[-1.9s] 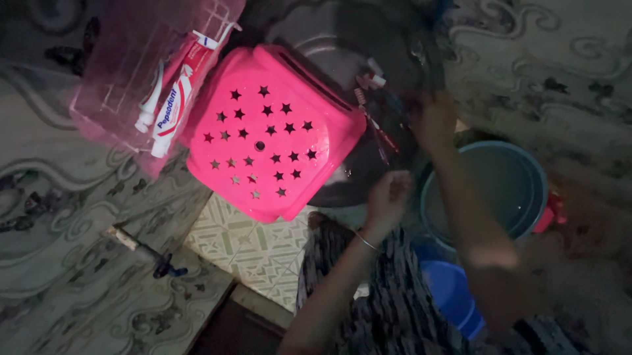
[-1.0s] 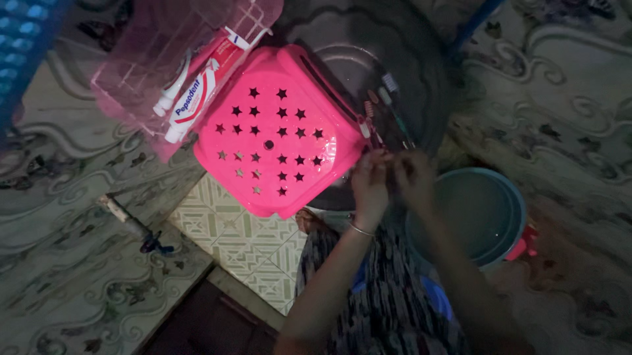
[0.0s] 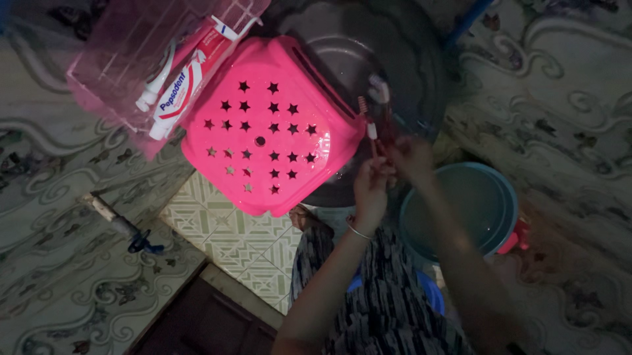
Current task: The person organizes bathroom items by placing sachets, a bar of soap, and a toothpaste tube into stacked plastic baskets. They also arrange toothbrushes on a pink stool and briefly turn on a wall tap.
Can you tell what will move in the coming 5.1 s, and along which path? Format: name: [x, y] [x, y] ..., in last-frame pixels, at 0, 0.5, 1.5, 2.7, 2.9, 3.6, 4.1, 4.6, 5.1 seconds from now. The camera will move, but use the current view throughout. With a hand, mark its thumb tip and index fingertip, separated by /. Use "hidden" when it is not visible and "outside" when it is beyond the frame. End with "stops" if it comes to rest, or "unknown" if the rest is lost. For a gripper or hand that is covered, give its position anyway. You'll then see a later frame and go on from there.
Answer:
pink toothbrush with white bristles: [377, 156] [346, 139] [254, 144] [246, 148] stops
translucent orange-red toothbrush: [387, 124] [380, 137] [268, 135] [273, 139] stops
red and white toothbrush with pink striped bristles: [370, 124] hidden hidden [365, 129] [365, 128] [374, 122] [350, 126] [236, 200] [210, 215]
dark toothbrush with teal bristles: [393, 109] [393, 109] [393, 109] [393, 109] [388, 113] [391, 108] [369, 107] [263, 137] [257, 136]
purple toothbrush with pale blue bristles: [395, 98] [395, 98] [395, 98] [395, 98] [391, 101] [392, 97] [370, 86] [255, 133] [247, 130]
left hand: [383, 170]/[385, 161] [352, 166]/[354, 151] [238, 185]/[216, 169] [387, 143]/[360, 134] [391, 133]/[363, 130] [393, 129]/[376, 131] [357, 143]/[358, 145] [228, 220]/[226, 201] [199, 232]/[195, 211]
right hand: [389, 148]/[395, 147] [391, 179]/[389, 171] [266, 176]/[274, 170] [390, 124]/[399, 101] [390, 123]/[398, 110] [393, 119]/[400, 109] [374, 129]/[377, 120] [258, 169]/[257, 164] [246, 165]/[246, 154]

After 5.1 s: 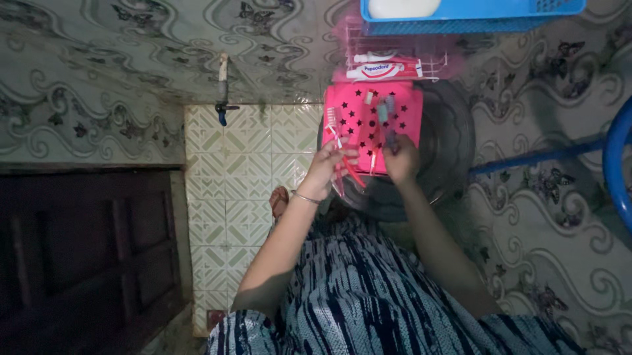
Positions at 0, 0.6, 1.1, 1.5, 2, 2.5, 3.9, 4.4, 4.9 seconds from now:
red and white toothbrush with pink striped bristles: [342, 150] [338, 156] [338, 158] [336, 158] [331, 151] [334, 140] [355, 104] [365, 76] hidden
left hand: [341, 153]/[347, 140] [336, 149]/[346, 141] [337, 151]/[346, 139] [334, 150]/[344, 140] [332, 145]/[340, 137] [334, 136]/[339, 127] [347, 104]/[356, 90] [339, 101]/[351, 90] [315, 124]/[329, 115]
right hand: [386, 146]/[393, 141] [392, 144]/[396, 144] [386, 153]/[387, 147] [381, 150]/[386, 148] [398, 138]/[400, 128] [396, 42]/[396, 28] [359, 119]/[356, 109] [378, 97]/[384, 91] [394, 40]/[394, 28]

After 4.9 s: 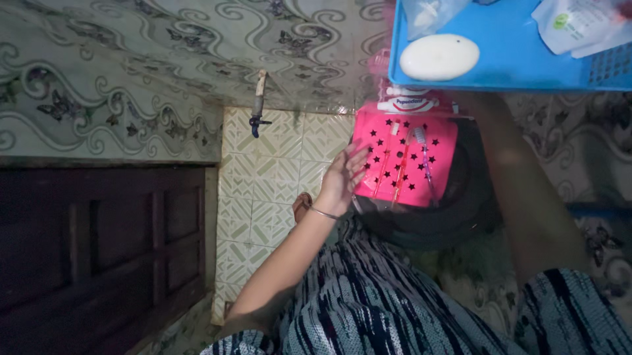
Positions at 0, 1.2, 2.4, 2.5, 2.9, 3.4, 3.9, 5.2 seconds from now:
pink toothbrush with white bristles: [385, 160] [382, 157] [397, 167] [397, 167] [399, 169] [405, 177] [428, 204] [390, 214]
translucent orange-red toothbrush: [402, 166] [402, 166] [401, 171] [400, 171] [403, 173] [408, 179] [431, 203] [388, 216]
purple toothbrush with pale blue bristles: [428, 166] [425, 157] [408, 173] [407, 174] [408, 174] [413, 183] [442, 206] [388, 203]
left hand: [343, 151]/[358, 142] [381, 170]/[372, 168] [401, 178]/[393, 178] [401, 179]/[394, 180] [404, 180]/[402, 178] [411, 199]/[410, 189] [400, 228]/[414, 207] [335, 200]/[342, 188]
right hand: [433, 70]/[434, 58] [423, 157]/[428, 154] [405, 180]/[411, 175] [406, 180]/[410, 176] [410, 178]/[409, 175] [414, 191]/[410, 186] [435, 206]/[437, 206] [384, 203]/[384, 197]

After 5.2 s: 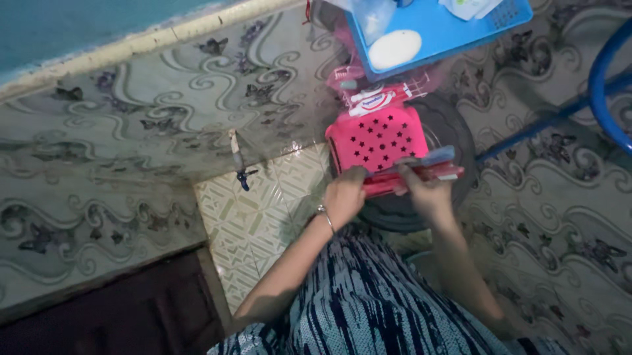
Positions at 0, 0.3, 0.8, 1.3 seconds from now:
pink toothbrush with white bristles: [411, 181] [432, 174] [462, 155] [501, 146]
translucent orange-red toothbrush: [413, 177] [436, 170] [462, 152] [502, 144]
purple toothbrush with pale blue bristles: [408, 167] [432, 160] [464, 145] [508, 136]
left hand: [361, 188]/[363, 175] [367, 178]/[369, 171] [364, 159]/[364, 155] [427, 111]/[428, 100]
right hand: [405, 168]/[402, 164] [436, 160]/[431, 154] [472, 141]/[466, 138] [506, 137]/[504, 131]

